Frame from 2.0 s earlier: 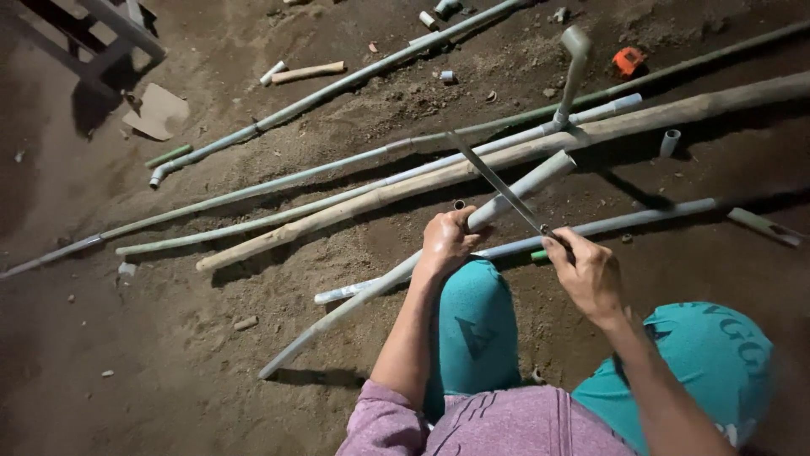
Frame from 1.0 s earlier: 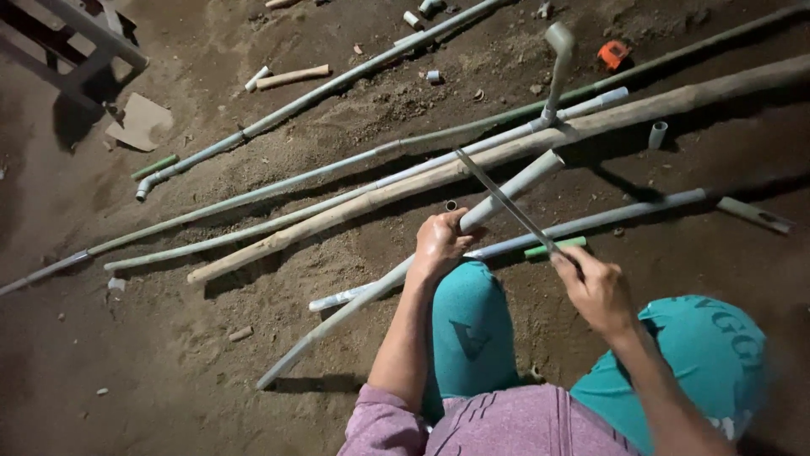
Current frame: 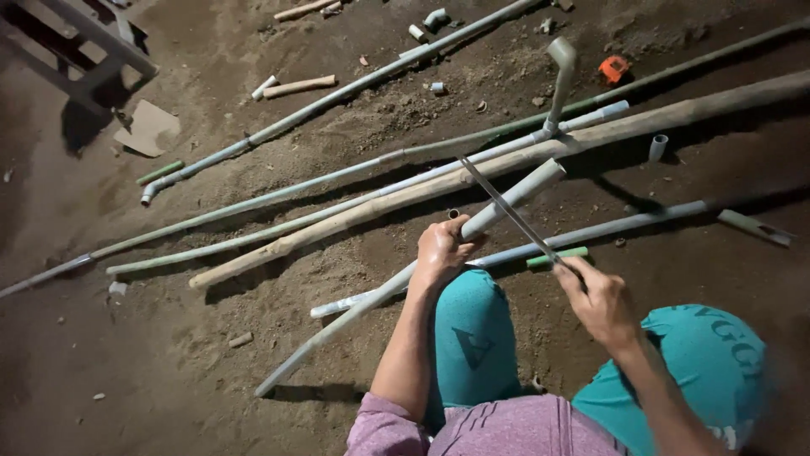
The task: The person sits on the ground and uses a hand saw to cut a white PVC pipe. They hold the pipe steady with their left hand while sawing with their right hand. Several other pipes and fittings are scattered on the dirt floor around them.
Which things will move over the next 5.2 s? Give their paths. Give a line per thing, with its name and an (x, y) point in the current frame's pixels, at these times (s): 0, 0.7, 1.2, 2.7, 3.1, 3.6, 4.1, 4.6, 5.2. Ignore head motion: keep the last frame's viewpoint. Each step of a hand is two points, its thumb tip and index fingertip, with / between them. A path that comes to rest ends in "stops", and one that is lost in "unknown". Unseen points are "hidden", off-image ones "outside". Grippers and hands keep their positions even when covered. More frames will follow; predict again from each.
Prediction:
hand saw with narrow metal blade: (518, 220) (530, 228) (523, 224) (497, 197) (524, 227) (524, 226) (519, 219) (512, 213) (514, 212)
right hand: (560, 268)/(561, 269) (570, 280)/(569, 281) (565, 274)/(566, 273) (538, 241)/(538, 244) (570, 274)/(566, 279) (565, 274)/(564, 277) (562, 269)/(564, 270) (552, 262)/(555, 260) (553, 260)/(554, 262)

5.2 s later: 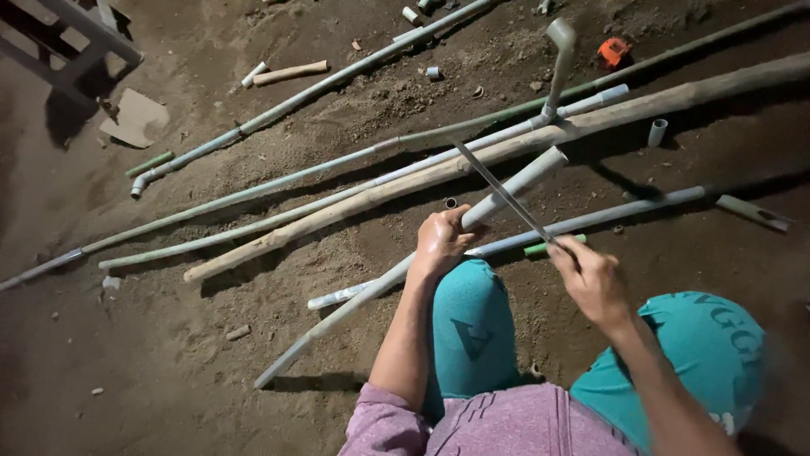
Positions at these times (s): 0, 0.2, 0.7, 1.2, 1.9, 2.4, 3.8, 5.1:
hand saw with narrow metal blade: (513, 203) (521, 212) (526, 219) (524, 218) (531, 224) (522, 216) (586, 214) (500, 190)
right hand: (553, 250)/(553, 252) (560, 259)/(563, 262) (565, 270)/(566, 269) (569, 269)/(568, 268) (576, 276)/(575, 273) (568, 267)/(565, 265) (609, 268)/(589, 268) (546, 237)/(544, 237)

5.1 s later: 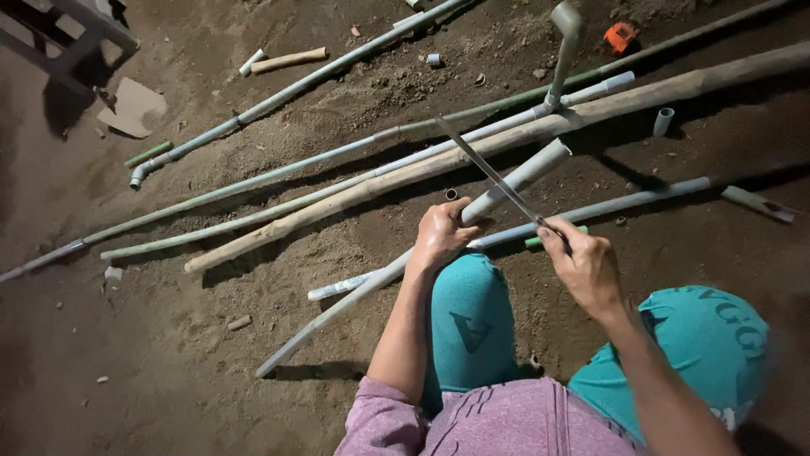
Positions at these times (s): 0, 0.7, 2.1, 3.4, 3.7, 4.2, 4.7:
hand saw with narrow metal blade: (501, 184) (524, 208) (532, 196) (505, 184) (510, 193) (508, 191) (503, 187)
right hand: (546, 232)/(545, 232) (566, 258)/(564, 260) (567, 264)/(566, 250) (539, 231)/(542, 229) (548, 247)/(550, 245) (550, 242)/(549, 242) (543, 234)/(542, 235)

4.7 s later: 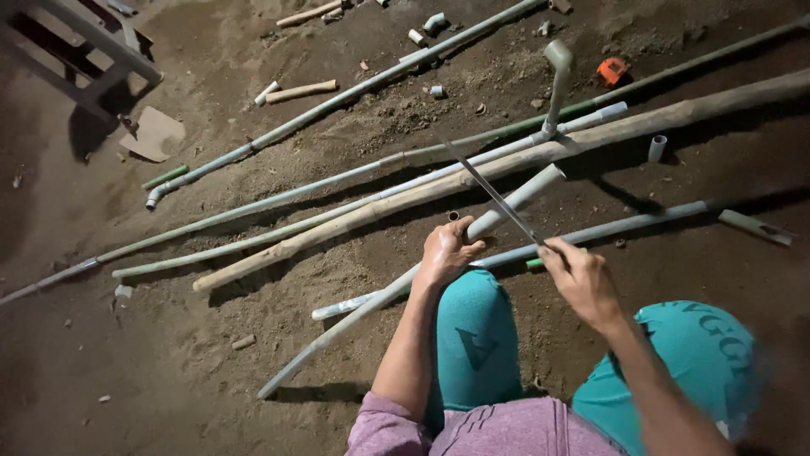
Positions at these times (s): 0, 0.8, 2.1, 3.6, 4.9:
hand saw with narrow metal blade: (505, 205) (515, 218) (500, 200) (509, 213) (511, 216)
right hand: (545, 251)/(544, 251) (552, 266)/(556, 261) (538, 244)/(538, 241) (550, 257)/(547, 255) (549, 262)/(550, 259)

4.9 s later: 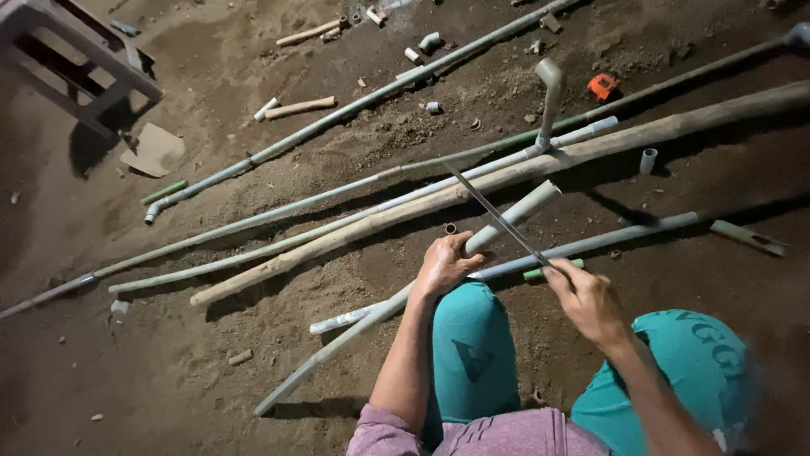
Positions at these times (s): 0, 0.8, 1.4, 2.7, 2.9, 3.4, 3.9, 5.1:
hand saw with narrow metal blade: (509, 227) (517, 233) (511, 228) (505, 222) (528, 243) (521, 237) (519, 236) (534, 250)
right hand: (547, 272)/(548, 268) (557, 280)/(559, 275) (551, 271)/(551, 267) (549, 269)/(549, 264) (573, 294)/(572, 288) (565, 289)/(565, 282) (563, 285)/(562, 281) (579, 304)/(580, 297)

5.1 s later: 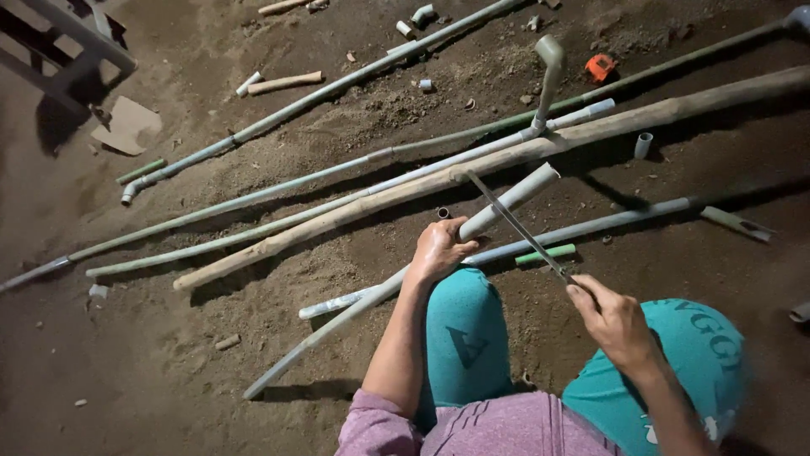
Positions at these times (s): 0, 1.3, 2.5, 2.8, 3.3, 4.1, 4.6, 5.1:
hand saw with narrow metal blade: (529, 237) (572, 97) (622, 159) (520, 205) (508, 201) (501, 206) stops
grey-white PVC pipe with slight bend: (394, 282) (414, 294) (399, 285) (403, 283) (406, 282) (408, 297) stops
left hand: (480, 250)/(473, 243) (526, 277)/(518, 253) (485, 226)/(477, 224) (490, 228)/(482, 218) (496, 232)/(486, 221) (504, 242)/(490, 238) (506, 243)/(489, 242) (502, 249)/(488, 243)
right hand: (573, 291)/(573, 284) (548, 180)/(561, 205) (625, 211)/(585, 214) (560, 253)/(554, 249) (558, 255)/(555, 250) (545, 255)/(545, 249) stops

